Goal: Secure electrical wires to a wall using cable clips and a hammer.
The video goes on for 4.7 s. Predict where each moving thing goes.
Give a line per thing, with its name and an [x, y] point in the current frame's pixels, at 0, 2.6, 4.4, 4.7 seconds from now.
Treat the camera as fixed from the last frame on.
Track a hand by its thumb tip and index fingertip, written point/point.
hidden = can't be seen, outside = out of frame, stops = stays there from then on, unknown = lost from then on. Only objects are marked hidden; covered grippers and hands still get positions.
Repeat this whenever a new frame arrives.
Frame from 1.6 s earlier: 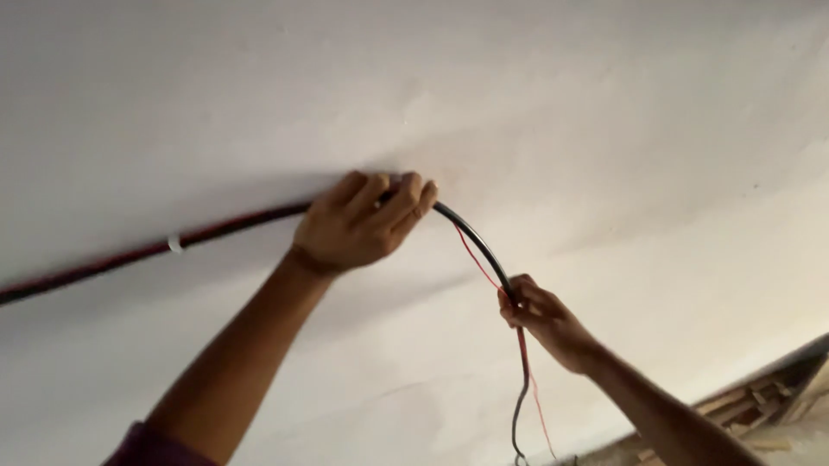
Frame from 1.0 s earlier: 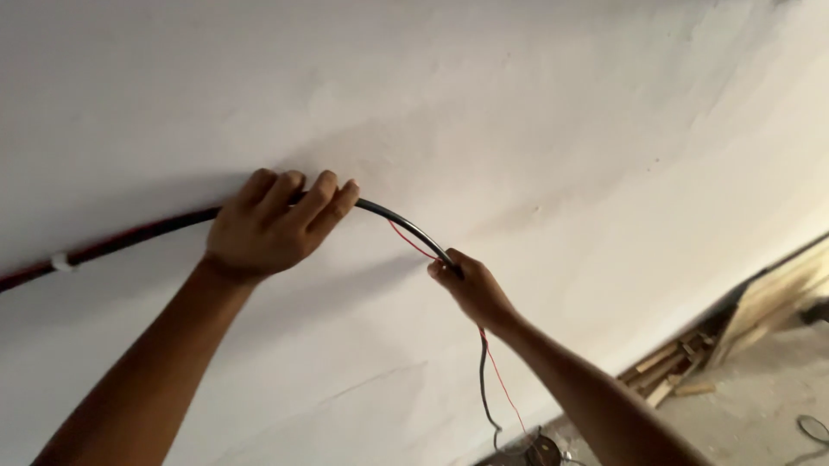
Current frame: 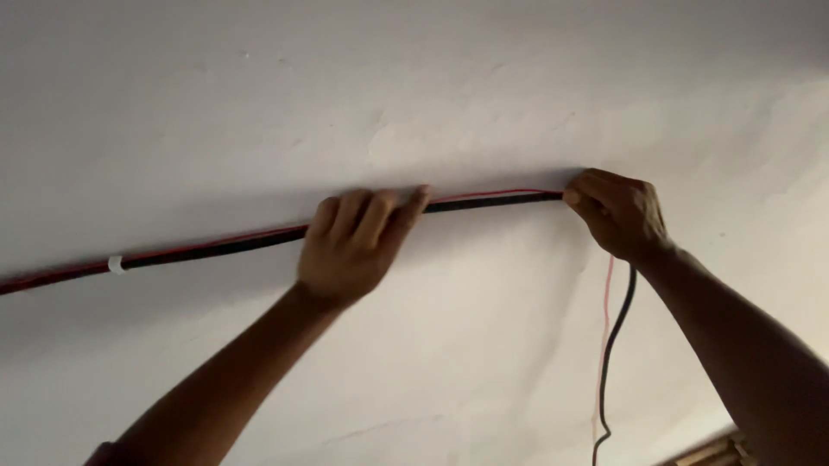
black cable and red wire bundle: [440, 205] hidden [390, 217] [393, 222]
left hand: [391, 213]/[420, 187] [448, 429]/[453, 381] unknown

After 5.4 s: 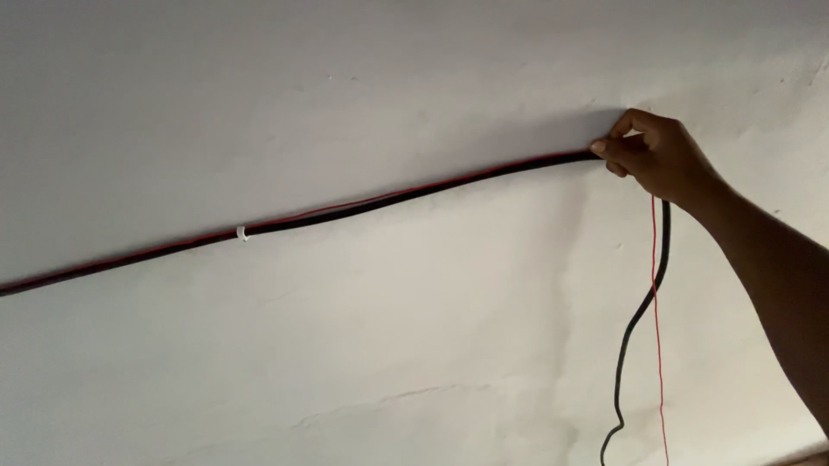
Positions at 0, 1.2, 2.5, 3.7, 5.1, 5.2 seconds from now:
black cable and red wire bundle: [447, 184] [514, 167] [523, 177] [534, 178] stops
left hand: [363, 460]/[366, 433] [489, 182]/[499, 163] [504, 188]/[513, 185] [512, 191]/[538, 178] [521, 186]/[512, 182] [523, 186]/[513, 181]
right hand: [593, 146]/[609, 151] [603, 140]/[623, 146] [618, 158]/[635, 166] [627, 160]/[618, 161] [623, 159]/[622, 168] [622, 159]/[625, 170]

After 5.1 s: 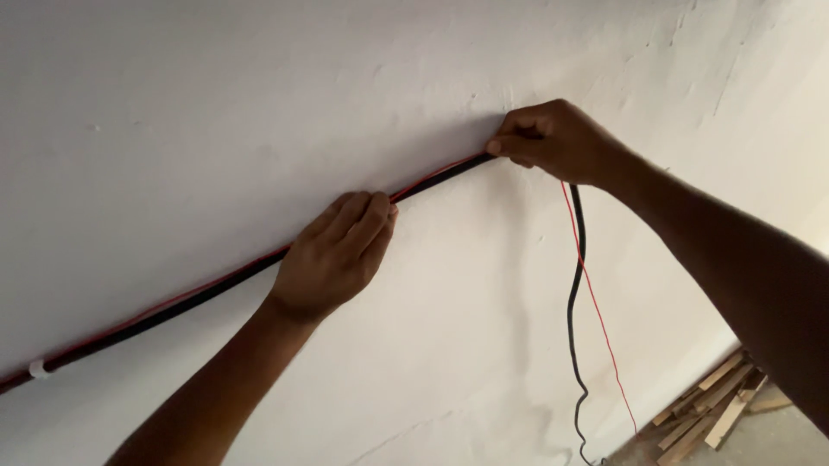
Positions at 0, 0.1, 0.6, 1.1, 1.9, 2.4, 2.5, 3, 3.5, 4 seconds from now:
black cable and red wire bundle: [407, 193] [407, 192] [409, 179] [401, 183] [399, 181] [403, 182] [404, 178] [399, 178] [416, 181] [412, 192]
white cable clip: [391, 203] [390, 203] [392, 187] [389, 187] [383, 187] [390, 191] [390, 187] [384, 187] [402, 187] hidden
left hand: [390, 209]/[379, 208] [392, 208]/[380, 206] [378, 211]/[385, 189] [377, 206]/[382, 182] [381, 203]/[382, 191] [378, 187]/[371, 165] [379, 183]/[370, 162] [364, 171]/[361, 156] [399, 205]/[395, 189] [381, 202]/[380, 188]
right hand: [493, 151]/[497, 159] [491, 151]/[500, 160] [448, 181]/[445, 130] [410, 171]/[410, 168] [409, 163]/[424, 163] [412, 162]/[428, 161] [413, 162]/[429, 162] [412, 162]/[428, 162] [422, 164]/[437, 165] [421, 192]/[437, 172]

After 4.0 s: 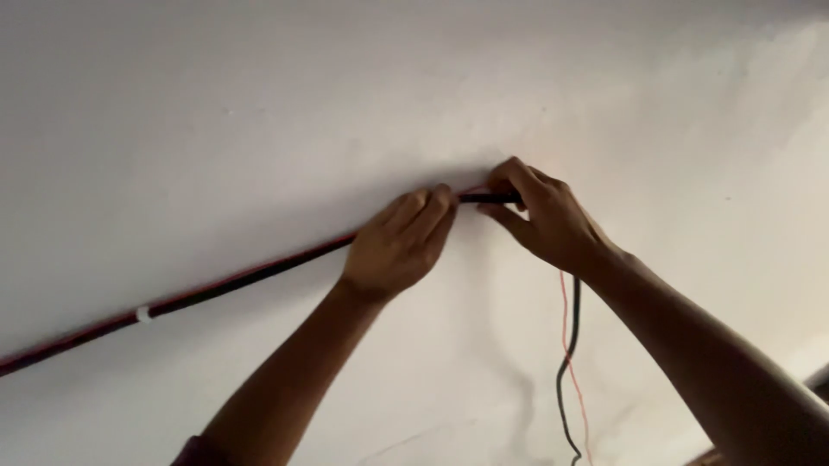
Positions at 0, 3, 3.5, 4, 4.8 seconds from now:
black cable and red wire bundle: [470, 197] [435, 198] [426, 186] stops
red-headed hammer: hidden [535, 316] [557, 293] [538, 289] [504, 271]
left hand: [442, 200]/[443, 187] [414, 192]/[403, 202] [405, 185]/[397, 193] [395, 184]/[388, 193] [397, 189]/[392, 194]
right hand: [478, 198]/[496, 183] [474, 439]/[484, 432] [462, 360]/[467, 367] [444, 365]/[455, 376] [455, 369]/[469, 368]

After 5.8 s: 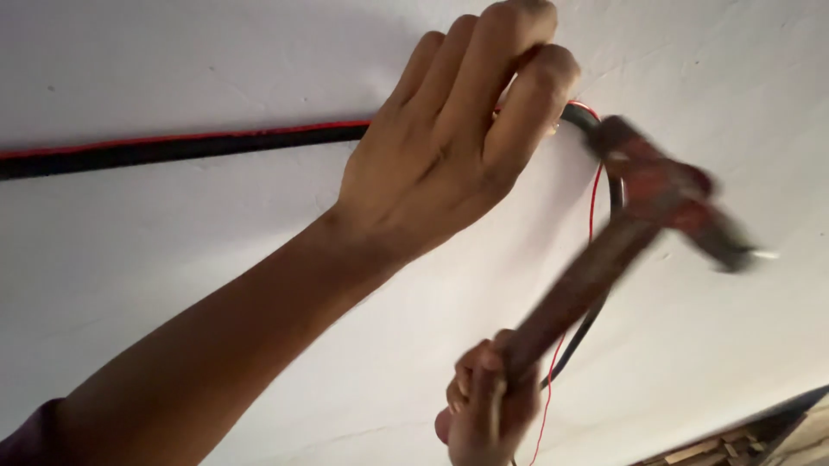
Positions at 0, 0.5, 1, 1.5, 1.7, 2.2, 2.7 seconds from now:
black cable and red wire bundle: [579, 114] [566, 90] [586, 89] [593, 108] [602, 111] [615, 105] [614, 103]
white cable clip: [557, 119] [562, 107] [567, 95] stops
red-headed hammer: [606, 256] [576, 241] [649, 251] [705, 373] [705, 323] [586, 242] [588, 229]
left hand: [509, 65]/[524, 80] [483, 96]/[546, 69] [468, 122]/[588, 41] [482, 129]/[598, 64] [487, 139]/[612, 63] [484, 154]/[623, 77] [488, 136]/[650, 10]
right hand: [517, 347]/[493, 364] [485, 332]/[481, 334] [497, 326]/[489, 343] [505, 357]/[482, 377] [500, 357]/[475, 358] [487, 350]/[479, 345] [505, 330]/[496, 342]

